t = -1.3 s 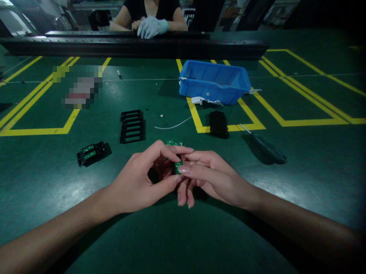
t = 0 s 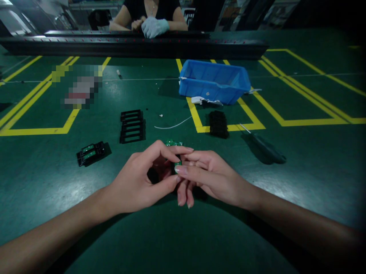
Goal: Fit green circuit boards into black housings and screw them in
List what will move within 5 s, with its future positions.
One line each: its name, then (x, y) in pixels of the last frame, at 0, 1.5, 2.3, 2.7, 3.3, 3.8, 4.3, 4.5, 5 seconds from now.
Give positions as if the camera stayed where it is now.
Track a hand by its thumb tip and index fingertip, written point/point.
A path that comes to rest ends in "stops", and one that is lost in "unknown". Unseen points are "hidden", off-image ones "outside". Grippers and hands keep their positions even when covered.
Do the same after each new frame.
right hand: (175, 170)/(178, 181) (175, 167)/(171, 176) (173, 168)/(169, 169) (172, 169)/(169, 169) (172, 169)/(167, 170) (177, 170)/(173, 175) (176, 170)/(174, 176) (176, 172)/(176, 175) (179, 170)/(182, 179)

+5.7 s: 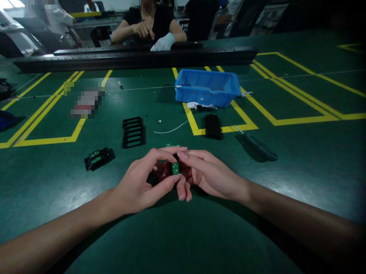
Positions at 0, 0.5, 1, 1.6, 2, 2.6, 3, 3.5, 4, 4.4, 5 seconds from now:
right hand: (177, 153)/(171, 170) (176, 155)/(176, 172) (175, 156)/(170, 170) (175, 156)/(162, 161) (175, 158)/(172, 171) stops

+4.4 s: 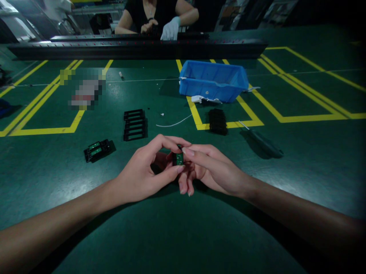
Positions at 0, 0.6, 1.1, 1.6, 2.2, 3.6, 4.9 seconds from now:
right hand: (182, 150)/(176, 166) (182, 149)/(176, 166) (181, 150)/(175, 168) (182, 149)/(174, 166) (182, 148)/(177, 168) (182, 150)/(177, 167) (177, 162)/(177, 168)

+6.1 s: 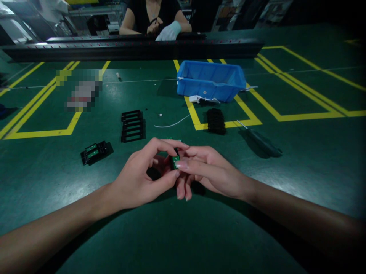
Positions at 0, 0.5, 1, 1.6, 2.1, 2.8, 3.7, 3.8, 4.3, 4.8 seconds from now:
left hand: (177, 176)/(178, 158) (177, 177)/(177, 159) (176, 178)/(177, 159) (176, 178)/(178, 158) (177, 176)/(179, 158) (176, 177)/(177, 159) (176, 178)/(177, 160) (175, 178)/(178, 160) (177, 174)/(194, 152) (180, 177)/(194, 150)
right hand: (175, 165)/(174, 171) (175, 164)/(174, 171) (176, 162)/(169, 168) (177, 163)/(171, 168) (176, 165)/(170, 168) (175, 165)/(170, 171) (175, 167)/(165, 171) (175, 167)/(165, 171) (176, 168)/(171, 171) (175, 166)/(172, 170)

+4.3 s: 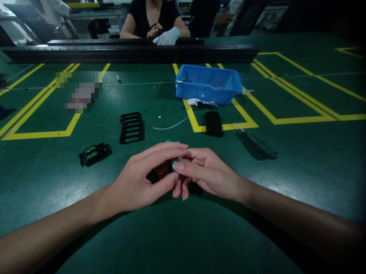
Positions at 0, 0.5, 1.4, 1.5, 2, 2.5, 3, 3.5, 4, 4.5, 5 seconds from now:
left hand: (176, 176)/(192, 154) (178, 178)/(192, 152) (175, 174)/(185, 148) (174, 173)/(187, 147) (171, 176)/(187, 147) (171, 177)/(187, 151) (168, 175)/(192, 154) (170, 170)/(183, 145) (175, 173)/(187, 152) (174, 173)/(184, 155) (175, 171)/(184, 151)
right hand: (174, 169)/(170, 173) (173, 168)/(170, 172) (173, 167)/(176, 170) (174, 166)/(175, 168) (173, 167)/(173, 167) (173, 167)/(172, 168) (171, 170)/(163, 168) (173, 168)/(168, 171) (173, 171)/(163, 170) stops

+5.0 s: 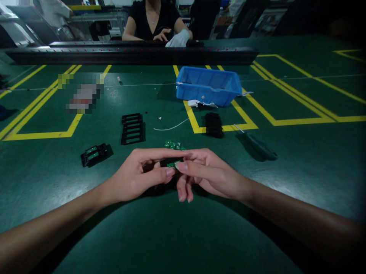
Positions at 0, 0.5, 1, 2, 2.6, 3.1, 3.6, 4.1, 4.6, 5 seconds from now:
small green circuit board: (173, 165) (173, 163) (173, 163) (172, 163) (173, 163) (174, 162) (174, 164) (167, 147) (175, 158) (175, 160)
black plastic housing: (171, 163) (171, 160) (171, 160) (171, 160) (172, 160) (171, 160) (171, 161) (165, 155) (169, 160) (170, 162)
left hand: (175, 172)/(185, 152) (175, 171)/(187, 152) (175, 170)/(189, 152) (169, 164)/(183, 152) (170, 163)/(185, 152) (171, 164)/(185, 152) (172, 167)/(188, 154) (170, 155)/(172, 139) (170, 166)/(177, 148) (171, 168)/(180, 151)
right hand: (177, 166)/(164, 171) (177, 163)/(165, 173) (177, 163)/(167, 172) (178, 162)/(173, 172) (177, 160)/(172, 176) (178, 156)/(173, 174) (175, 158)/(169, 183) (180, 149)/(177, 141) (174, 159)/(176, 154) (174, 155)/(177, 158)

